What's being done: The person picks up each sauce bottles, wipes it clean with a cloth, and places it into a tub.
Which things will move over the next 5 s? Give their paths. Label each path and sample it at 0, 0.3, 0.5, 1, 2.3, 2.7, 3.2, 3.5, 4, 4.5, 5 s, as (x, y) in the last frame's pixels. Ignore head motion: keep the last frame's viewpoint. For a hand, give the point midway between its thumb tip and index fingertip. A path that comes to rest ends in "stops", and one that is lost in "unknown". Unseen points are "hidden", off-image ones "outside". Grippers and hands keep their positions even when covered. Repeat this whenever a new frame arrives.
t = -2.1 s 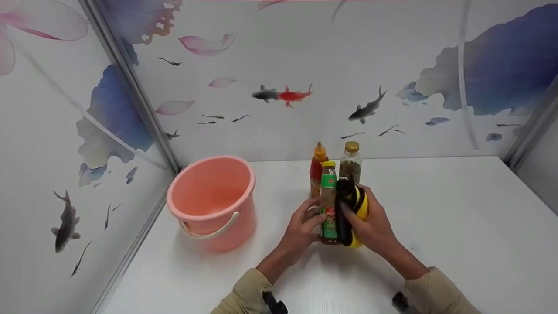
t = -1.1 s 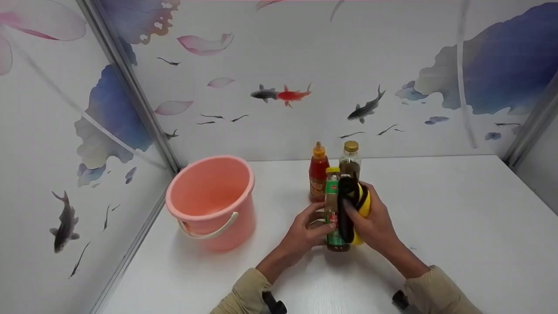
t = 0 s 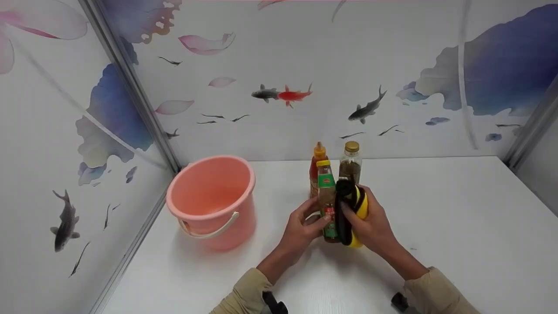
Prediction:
green-labeled sauce bottle with yellow cap: (328, 202) (326, 200) (327, 201) (330, 205) (333, 210) (331, 207) (326, 201) (328, 203) (332, 208) (335, 214) (330, 207)

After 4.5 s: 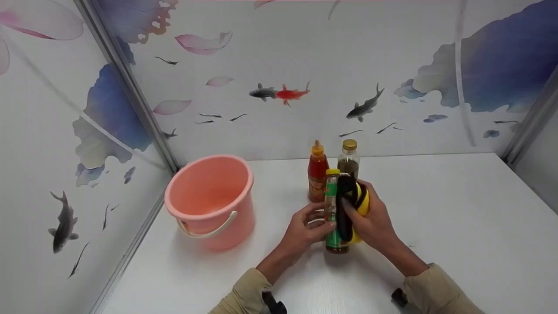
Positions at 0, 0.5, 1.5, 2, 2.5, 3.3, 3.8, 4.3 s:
green-labeled sauce bottle with yellow cap: (333, 212) (328, 205) (326, 203) (331, 209) (327, 203) (322, 197) (324, 203) (327, 207)
left hand: (335, 212) (329, 207) (329, 206) (335, 212) (331, 206) (325, 201) (331, 208) (333, 209)

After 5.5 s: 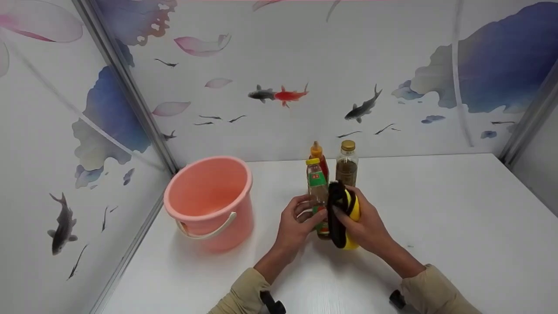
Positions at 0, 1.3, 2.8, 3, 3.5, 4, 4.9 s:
green-labeled sauce bottle with yellow cap: (319, 199) (332, 214) (279, 163) (259, 153) (222, 150) (229, 165) (232, 177)
left hand: (324, 203) (336, 214) (283, 167) (263, 158) (228, 153) (238, 162) (240, 164)

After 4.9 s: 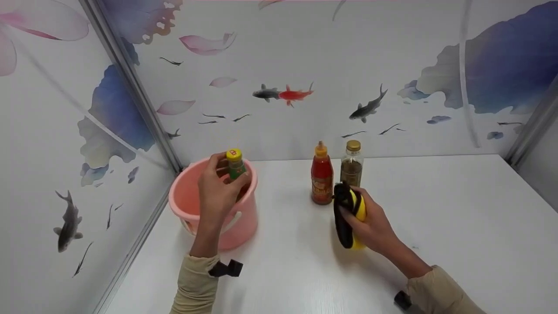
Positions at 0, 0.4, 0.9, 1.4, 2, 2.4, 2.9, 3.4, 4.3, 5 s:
green-labeled sauce bottle with yellow cap: (238, 177) (235, 195) stops
red squeeze bottle with orange nozzle: (322, 175) (322, 175) (322, 175) (322, 175) (322, 175) (322, 175) (317, 182) (320, 190) stops
black and yellow cloth: (349, 215) (348, 215) (348, 215) (349, 215) (352, 213) (353, 214) (352, 213) (352, 201) (350, 198) (348, 205)
left hand: (244, 164) (243, 163) (248, 161) (282, 169) (316, 179) (324, 177) (320, 182) (324, 188) stops
right hand: (345, 200) (345, 200) (345, 200) (345, 200) (349, 198) (350, 197) (349, 197) (350, 185) (344, 187) (342, 189)

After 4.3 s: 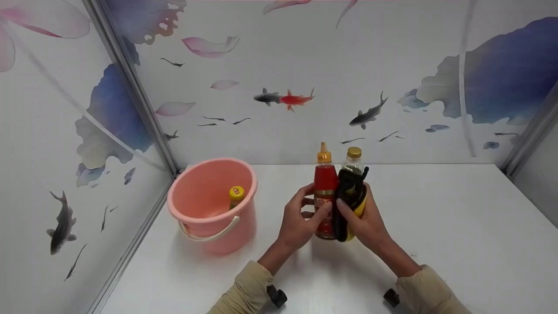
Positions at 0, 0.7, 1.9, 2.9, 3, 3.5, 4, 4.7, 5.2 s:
red squeeze bottle with orange nozzle: (326, 194) (323, 194) (320, 191) (331, 207) (331, 205) (321, 193) (323, 198) (332, 208) (330, 206)
left hand: (329, 194) (326, 193) (321, 189) (335, 205) (333, 203) (321, 191) (321, 193) (331, 203) (331, 201)

